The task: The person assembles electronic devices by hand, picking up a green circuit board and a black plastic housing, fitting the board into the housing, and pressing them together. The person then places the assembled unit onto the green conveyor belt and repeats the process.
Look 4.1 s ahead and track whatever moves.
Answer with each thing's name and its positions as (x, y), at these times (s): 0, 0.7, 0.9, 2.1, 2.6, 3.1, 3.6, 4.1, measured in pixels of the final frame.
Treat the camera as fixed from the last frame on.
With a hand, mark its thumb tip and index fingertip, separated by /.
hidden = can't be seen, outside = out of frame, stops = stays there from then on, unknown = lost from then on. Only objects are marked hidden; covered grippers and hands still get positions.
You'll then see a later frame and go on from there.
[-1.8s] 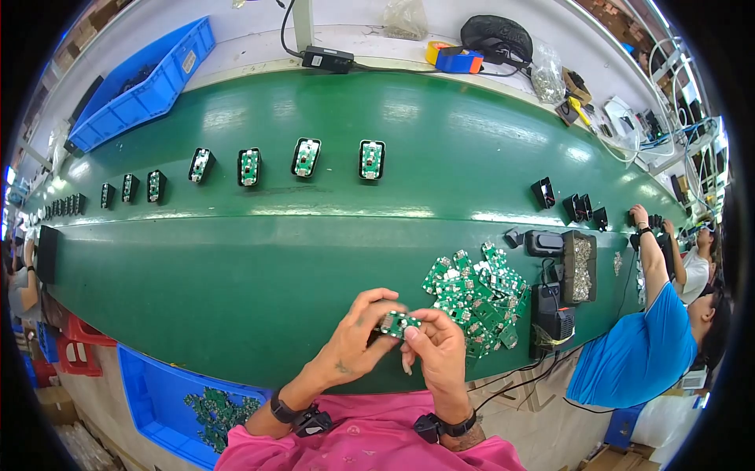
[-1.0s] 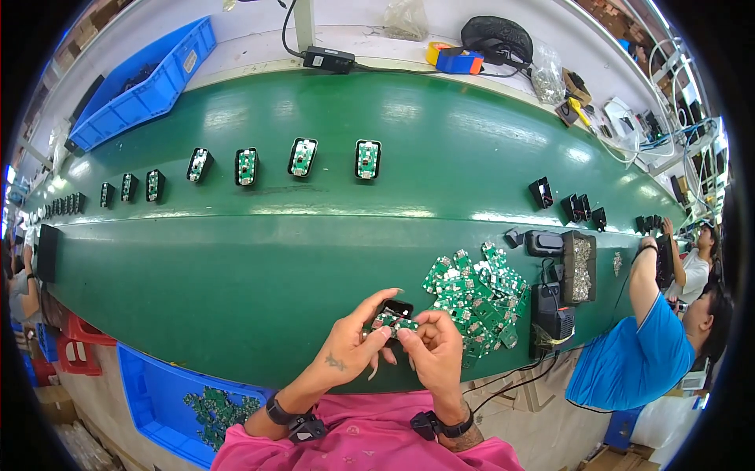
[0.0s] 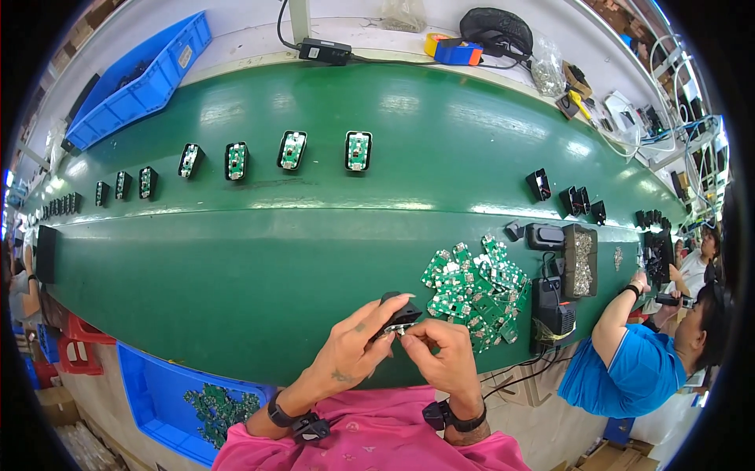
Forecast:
green circuit board: (398, 330) (403, 328) (402, 327) (398, 329) (397, 332) (401, 331) (401, 362) hidden
black plastic housing: (400, 312) (404, 314) (402, 310) (401, 313) (395, 314) (392, 318) (365, 346) (389, 343)
left hand: (388, 336)/(402, 296) (391, 335)/(410, 298) (389, 329)/(408, 294) (389, 336)/(404, 297) (386, 338)/(397, 303) (384, 344)/(389, 304) (372, 374)/(348, 345) (388, 366)/(387, 328)
right hand: (405, 339)/(409, 339) (406, 340)/(410, 339) (404, 337)/(407, 335) (405, 337)/(406, 336) (404, 335)/(404, 340) (398, 344)/(401, 344) (379, 373)/(389, 367) (397, 371)/(406, 365)

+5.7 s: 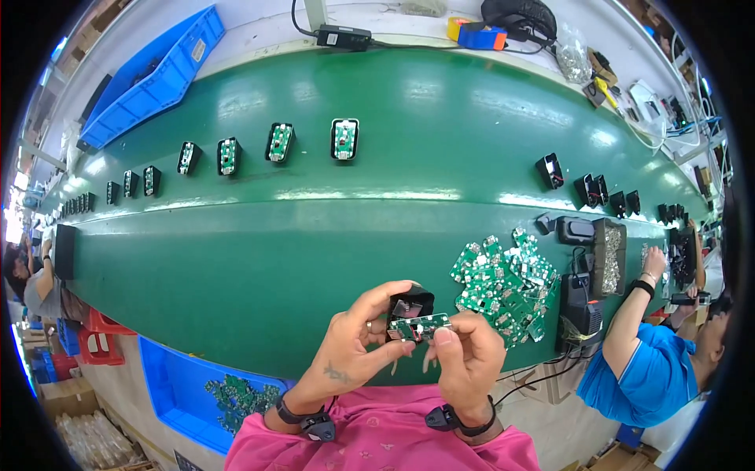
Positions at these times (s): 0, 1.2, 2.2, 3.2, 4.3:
green circuit board: (420, 327) (419, 300) hidden (415, 291) (431, 286)
black plastic housing: (409, 310) (419, 301) (425, 297) (415, 292) (434, 286)
left hand: (412, 350)/(404, 284) (408, 313)/(414, 282) (411, 308)/(414, 291) (403, 284)/(405, 266) (421, 307)/(431, 253)
right hand: (437, 334)/(439, 330) (429, 313)/(435, 318) (423, 307)/(432, 280) (414, 322)/(435, 270) (432, 313)/(453, 277)

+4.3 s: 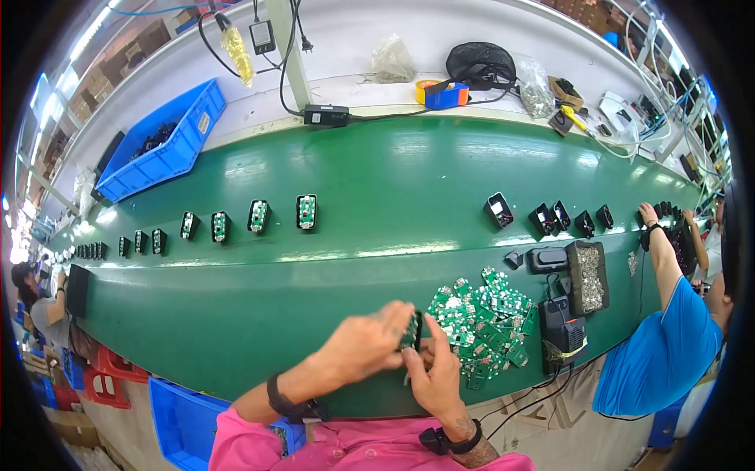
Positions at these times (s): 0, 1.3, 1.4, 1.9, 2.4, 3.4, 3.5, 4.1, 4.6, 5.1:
green circuit board: (409, 331) (335, 206) stops
black plastic housing: (412, 331) (335, 208) stops
black plastic housing: (498, 211) (483, 209) (462, 230) (443, 341) (432, 338) (430, 330) (427, 332) (426, 329) (415, 325) (407, 322)
green circuit board: hidden (500, 348) (496, 348) (480, 340) (449, 349) (434, 348) (432, 345) (433, 348) (428, 343) (422, 343)
left hand: (400, 349)/(402, 301) (469, 230)/(467, 195) (442, 250)/(442, 216) (442, 360)/(446, 365) (444, 361)/(449, 337) (428, 357)/(434, 315) (426, 355)/(431, 317) (426, 356)/(435, 325) (421, 353)/(425, 319) (416, 351)/(419, 318)
right hand: (409, 354)/(426, 320) (492, 355)/(501, 348) (492, 351)/(502, 343) (485, 351)/(492, 350) (454, 359)/(460, 354) (448, 363)/(448, 359) (447, 363)/(446, 357) (445, 356)/(443, 350) (445, 349)/(442, 346) (435, 348)/(430, 346)

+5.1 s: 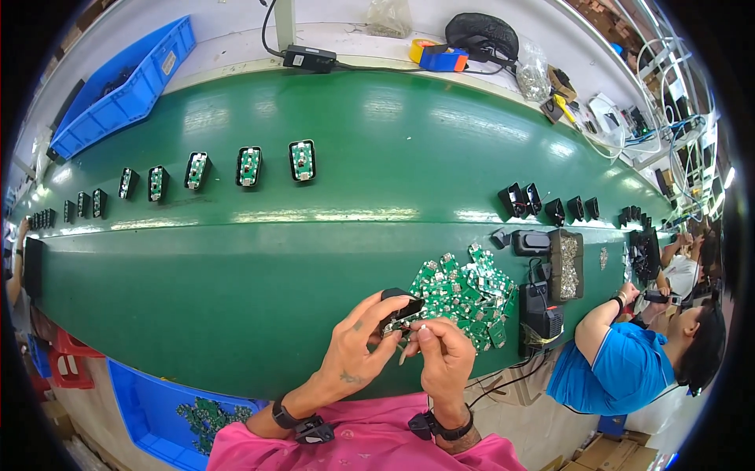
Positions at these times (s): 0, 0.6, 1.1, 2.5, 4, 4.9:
black plastic housing: (401, 307) (401, 309) (401, 312) (379, 309) (389, 321) (401, 322)
green circuit board: (405, 325) (402, 328) (404, 330) (373, 327) (389, 320) (400, 324)
left hand: (396, 334)/(403, 297) (393, 339)/(406, 303) (392, 342)/(411, 310) (376, 323)/(382, 299) (381, 315)/(384, 293) (394, 322)/(402, 296)
right hand: (418, 331)/(412, 328) (413, 340)/(416, 342) (413, 343)/(415, 343) (384, 335)/(389, 340) (396, 321)/(396, 295) (403, 322)/(407, 302)

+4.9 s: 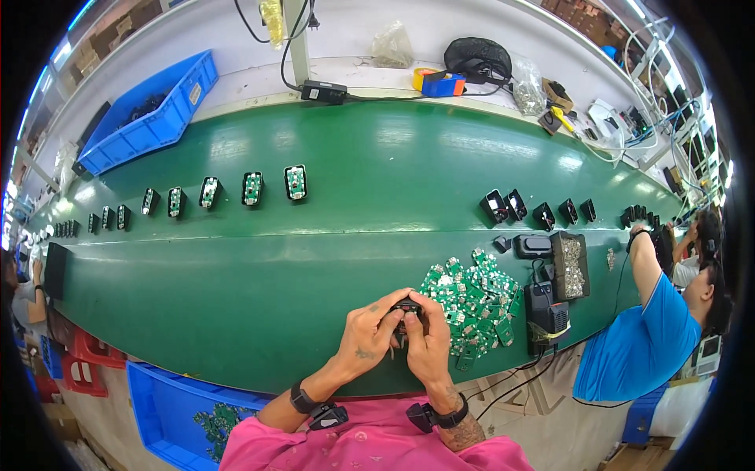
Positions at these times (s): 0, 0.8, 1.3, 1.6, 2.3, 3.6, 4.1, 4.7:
black plastic housing: (406, 316) (347, 178) stops
green circuit board: (406, 318) (347, 177) stops
black plastic housing: (494, 206) (494, 206) (494, 206) (484, 206) (401, 265) (411, 327) (416, 317) (417, 293)
green circuit board: hidden hidden (467, 361) (457, 350) (471, 329) (433, 311) (427, 308) (425, 301)
left hand: (399, 314)/(407, 291) (343, 169)/(340, 161) (487, 233)/(472, 188) (482, 219)/(470, 182) (377, 256)/(398, 250) (426, 323)/(432, 338) (428, 327)/(439, 315) (425, 309)/(431, 285)
right hand: (408, 315)/(412, 297) (456, 361)/(473, 360) (455, 363)/(474, 360) (446, 353)/(465, 350) (463, 335)/(474, 335) (440, 325)/(440, 309) (440, 326)/(436, 312) (433, 323)/(426, 305)

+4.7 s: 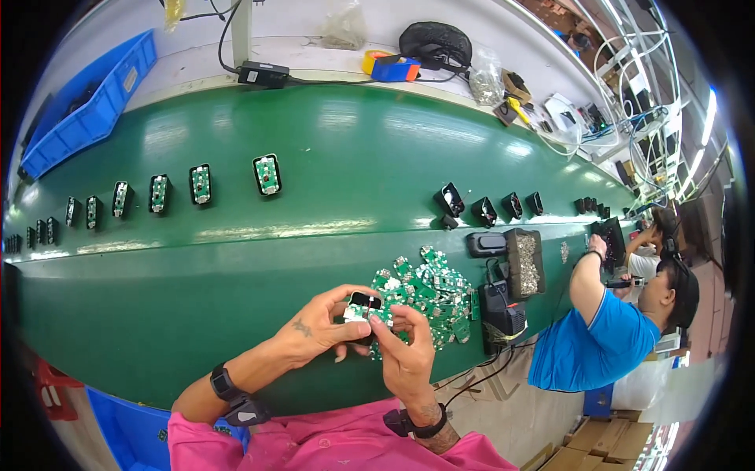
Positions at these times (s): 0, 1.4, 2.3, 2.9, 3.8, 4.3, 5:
black plastic housing: (360, 313) (371, 295) (373, 298) (377, 302) (375, 305) (381, 308) (380, 302)
left hand: (370, 327)/(376, 295) (372, 317)/(376, 279) (367, 326)/(379, 293) (366, 328)/(388, 298) (363, 330)/(386, 300) (364, 332)/(391, 304) (369, 330)/(396, 300)
right hand: (381, 336)/(371, 320) (395, 318)/(394, 318) (377, 331)/(379, 333) (379, 334)/(380, 336) (377, 334)/(380, 338) (377, 331)/(379, 334) (380, 328)/(379, 327)

